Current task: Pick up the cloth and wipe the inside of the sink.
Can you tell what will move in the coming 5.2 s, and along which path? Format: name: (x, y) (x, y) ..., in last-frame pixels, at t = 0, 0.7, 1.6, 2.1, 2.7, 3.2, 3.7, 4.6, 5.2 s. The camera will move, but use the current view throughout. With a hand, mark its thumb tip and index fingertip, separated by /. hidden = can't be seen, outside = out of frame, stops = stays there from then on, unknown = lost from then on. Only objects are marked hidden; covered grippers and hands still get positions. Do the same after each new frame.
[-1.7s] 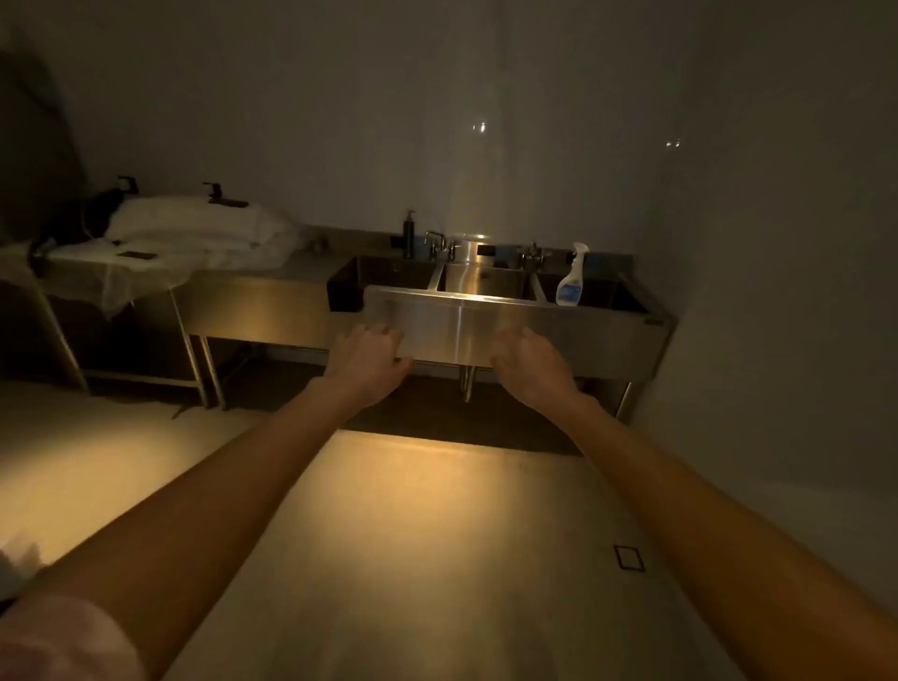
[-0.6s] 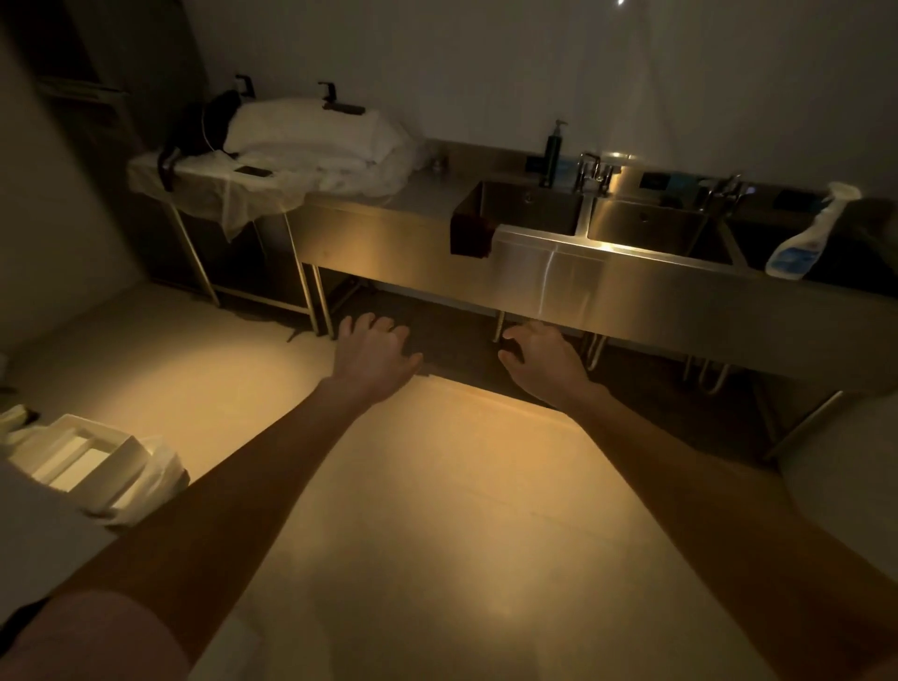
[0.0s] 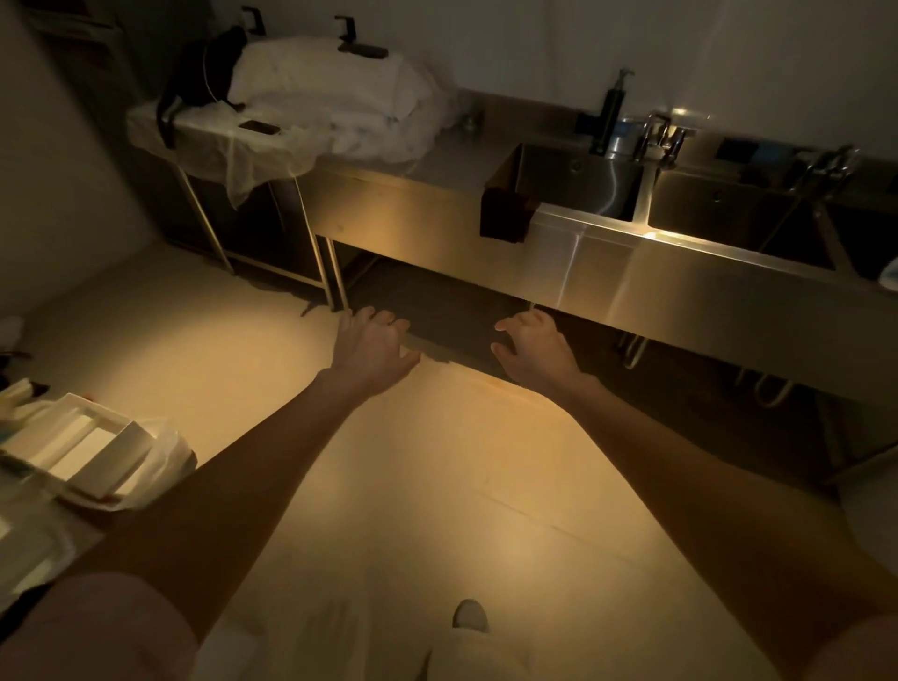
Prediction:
dark maroon cloth: (507, 216) (507, 216) (507, 216) (507, 216) (507, 216) (507, 216) (501, 212) (501, 203) (539, 179)
left hand: (421, 346)/(406, 320) (439, 266)/(428, 250) (432, 197)/(428, 191) (467, 162)/(463, 158) (492, 145)/(492, 142) (501, 157)/(508, 157) (506, 168)/(514, 168) (504, 166)/(511, 167) (514, 167)/(516, 168)
right hand: (495, 340)/(499, 322) (492, 264)/(495, 251) (478, 212)/(487, 205) (504, 181)/(512, 174) (511, 168)/(524, 151) (494, 195)/(517, 180) (493, 197)/(509, 194) (505, 182)/(511, 180) (540, 161)/(546, 156)

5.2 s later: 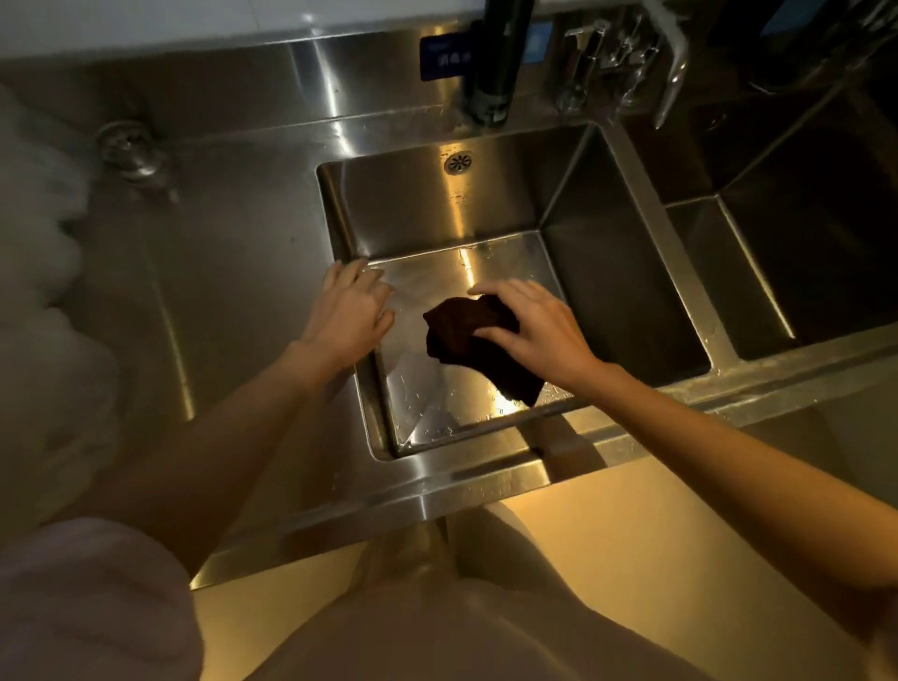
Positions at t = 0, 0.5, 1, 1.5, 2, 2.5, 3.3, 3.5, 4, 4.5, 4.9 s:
dark maroon cloth: (477, 341) (428, 319) (428, 276) (430, 278) (426, 307) (392, 294) (426, 278) (479, 271) (425, 280) (489, 274) (515, 261)
left hand: (386, 312)/(381, 296) (385, 286)/(372, 285) (386, 278)/(379, 279) stops
right hand: (477, 327)/(475, 291) (439, 316)/(425, 294) (441, 257)/(428, 239) (404, 290)/(417, 263) (422, 315)/(417, 298) (378, 318)/(375, 287) (416, 293)/(407, 268) (463, 279)/(466, 254) (424, 295)/(411, 271) (470, 279)/(478, 256) (504, 271)/(507, 245)

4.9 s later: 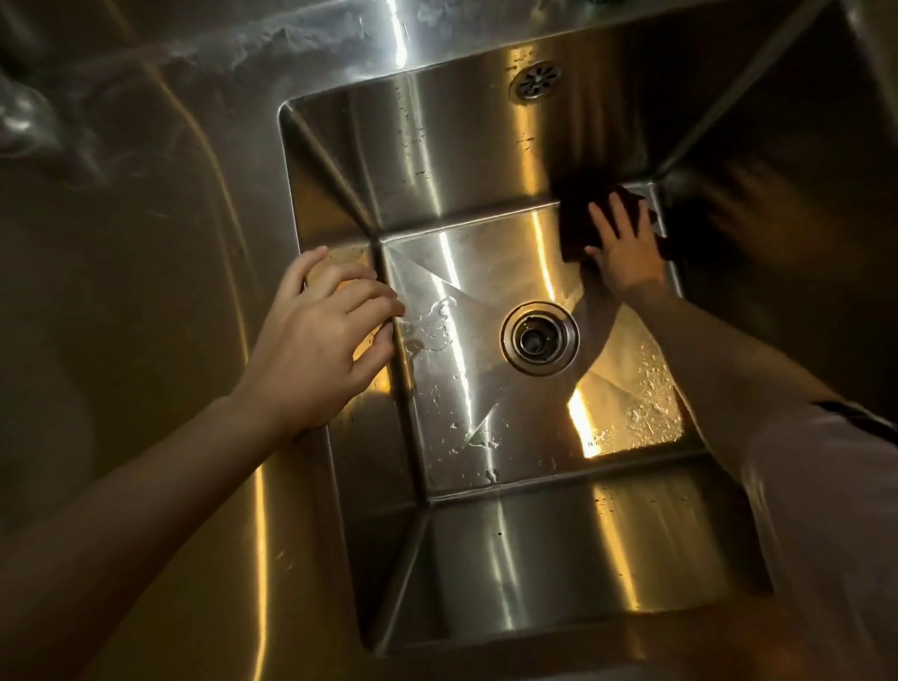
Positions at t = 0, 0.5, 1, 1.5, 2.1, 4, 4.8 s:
dark maroon cloth: (608, 229) (608, 253) (616, 299) (631, 268) (641, 317) (596, 409) (479, 420)
left hand: (391, 322)/(396, 313) (395, 321)/(397, 316) (391, 322)/(400, 317) (386, 321)/(396, 314) (389, 325)/(395, 319) (392, 332)/(395, 329) (386, 336)/(389, 339)
right hand: (590, 248)/(599, 207) (583, 270)/(600, 238) (586, 312)/(613, 285) (610, 288)/(634, 258) (616, 318)/(651, 301) (568, 383)/(597, 401) (453, 406)/(479, 372)

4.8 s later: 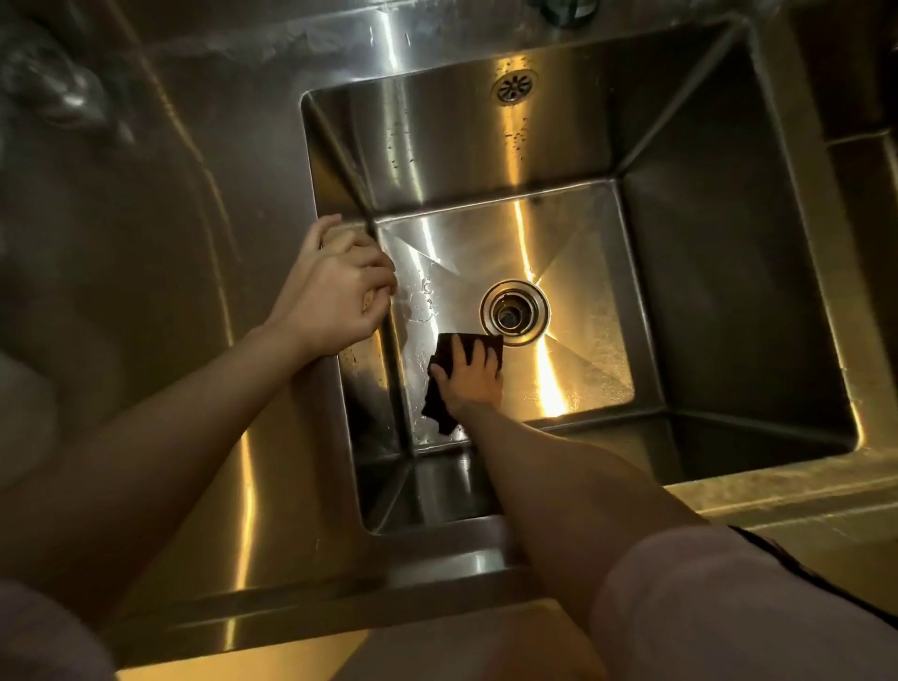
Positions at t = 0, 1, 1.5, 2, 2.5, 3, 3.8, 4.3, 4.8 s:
dark maroon cloth: (460, 378) (445, 335) (436, 286) (438, 247) (438, 276) (411, 250) (420, 321) (455, 358) (474, 376)
right hand: (438, 365)/(461, 338) (453, 356)/(432, 319) (429, 321)/(424, 293) (432, 253)/(433, 230) (439, 303)/(433, 280) (405, 275)/(397, 253) (414, 340)/(404, 317) (460, 384)/(447, 357) (481, 393)/(470, 378)

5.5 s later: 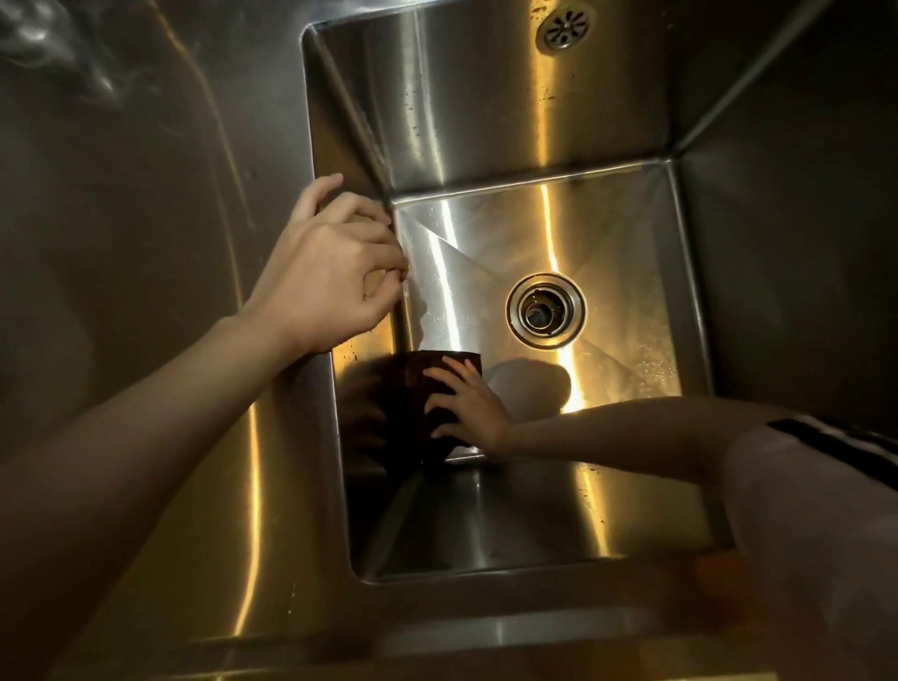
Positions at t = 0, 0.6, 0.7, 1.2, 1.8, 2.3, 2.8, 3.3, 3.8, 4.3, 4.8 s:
dark maroon cloth: (441, 402) (560, 399) (542, 398) (453, 397) (467, 403) (498, 314) (438, 292) (454, 279) (479, 234) (511, 232) (575, 241)
right hand: (438, 428)/(429, 411) (573, 434)/(558, 404) (552, 432)/(537, 407) (468, 423)/(453, 403) (475, 433)/(461, 412) (499, 340)/(493, 315) (443, 317)/(429, 293) (461, 309)/(450, 285) (483, 254)/(479, 230) (513, 254)/(510, 231) (558, 257)/(572, 241)

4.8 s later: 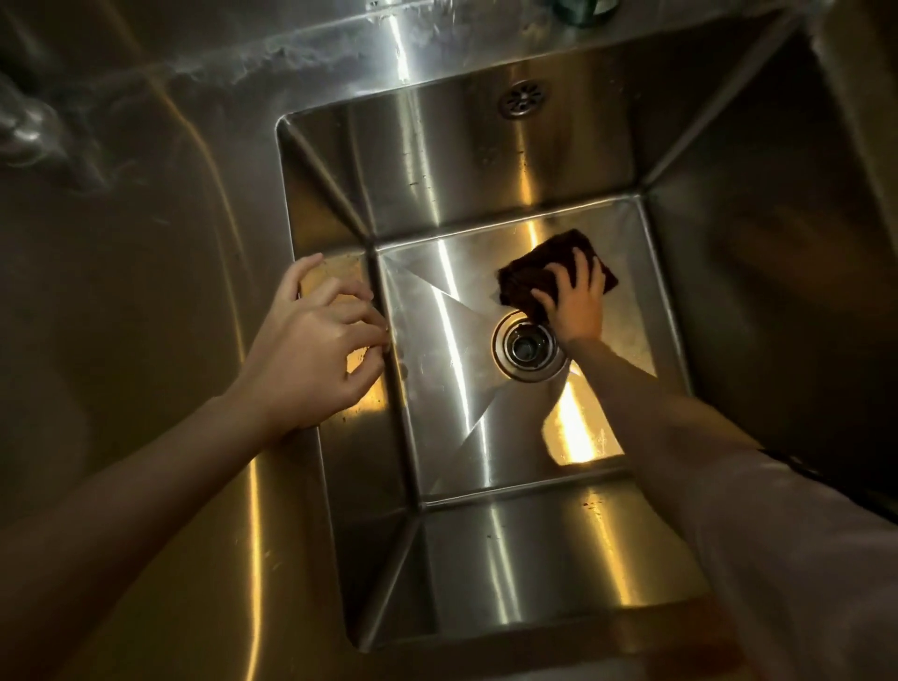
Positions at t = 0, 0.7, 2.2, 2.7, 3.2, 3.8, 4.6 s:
dark maroon cloth: (554, 277) (574, 295) (600, 394) (569, 409) (534, 426) (532, 434) (499, 429)
right hand: (539, 292)/(552, 275) (556, 306)/(576, 296) (581, 370)/(602, 385) unknown

